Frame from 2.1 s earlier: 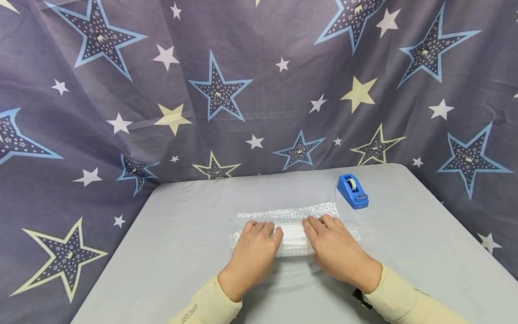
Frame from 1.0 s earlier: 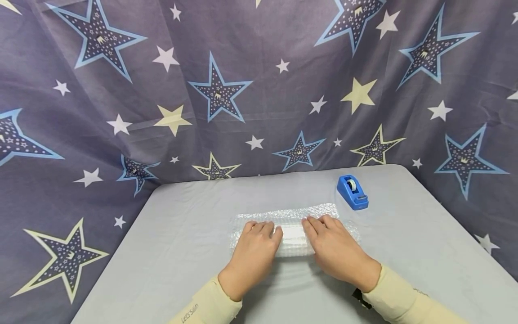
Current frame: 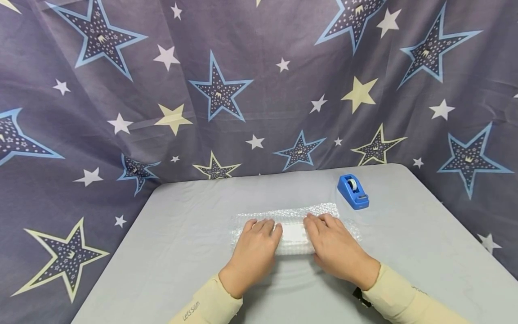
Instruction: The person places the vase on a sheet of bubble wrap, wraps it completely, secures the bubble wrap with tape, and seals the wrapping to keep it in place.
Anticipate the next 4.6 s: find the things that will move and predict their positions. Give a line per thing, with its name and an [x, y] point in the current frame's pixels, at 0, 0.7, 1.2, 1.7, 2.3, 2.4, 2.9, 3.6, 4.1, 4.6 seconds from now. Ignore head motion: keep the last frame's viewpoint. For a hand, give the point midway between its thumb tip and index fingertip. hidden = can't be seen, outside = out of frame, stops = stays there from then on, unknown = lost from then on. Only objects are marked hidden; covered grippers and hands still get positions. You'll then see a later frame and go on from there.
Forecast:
white vase in bubble wrap: [294, 234] [294, 233] [294, 232] [294, 231] [294, 232] [294, 232] [293, 231] [294, 238] [297, 248] [297, 249]
left hand: [268, 234] [267, 233] [266, 232] [266, 231] [265, 230] [265, 230] [265, 231] [264, 239] [264, 246] [265, 249]
right hand: [304, 234] [303, 233] [304, 232] [303, 230] [302, 229] [302, 229] [303, 230] [307, 240] [311, 249] [312, 250]

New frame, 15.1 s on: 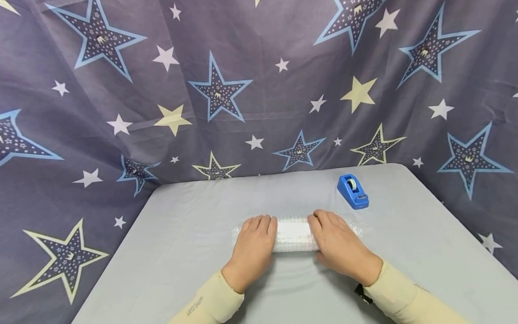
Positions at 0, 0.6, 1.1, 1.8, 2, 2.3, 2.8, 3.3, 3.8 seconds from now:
white vase in bubble wrap: [295, 234] [295, 235] [295, 247] [296, 247] [296, 246] [296, 244] stops
left hand: [262, 229] [262, 235] [262, 249] [261, 251] [261, 249] [261, 249] [262, 248] [262, 245] [262, 242]
right hand: [307, 234] [310, 235] [311, 245] [313, 245] [314, 245] [313, 244] [312, 242] [310, 237] [311, 238]

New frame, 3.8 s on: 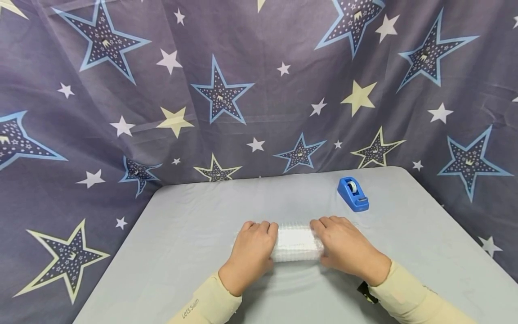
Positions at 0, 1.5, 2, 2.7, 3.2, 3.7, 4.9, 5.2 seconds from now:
left hand: [263, 244] [264, 239] [265, 238] [266, 238] [263, 245] [264, 255] [266, 248] [266, 249]
right hand: [312, 239] [311, 241] [310, 240] [308, 237] [311, 241] [314, 250] [309, 245] [308, 243]

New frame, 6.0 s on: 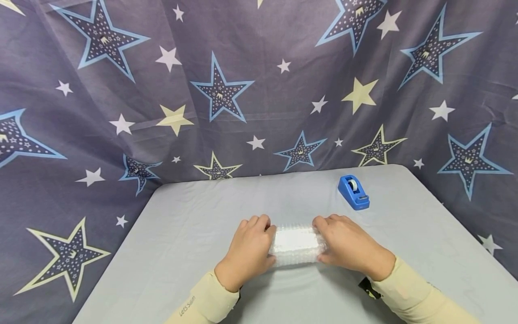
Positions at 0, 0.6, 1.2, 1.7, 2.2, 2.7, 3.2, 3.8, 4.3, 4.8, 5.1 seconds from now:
left hand: [266, 244] [264, 241] [264, 242] [266, 238] [266, 236] [265, 236] [264, 241] [263, 253] [263, 249] [264, 244] [263, 242]
right hand: [311, 242] [308, 239] [307, 235] [307, 235] [307, 233] [307, 233] [310, 238] [312, 246] [313, 245] stops

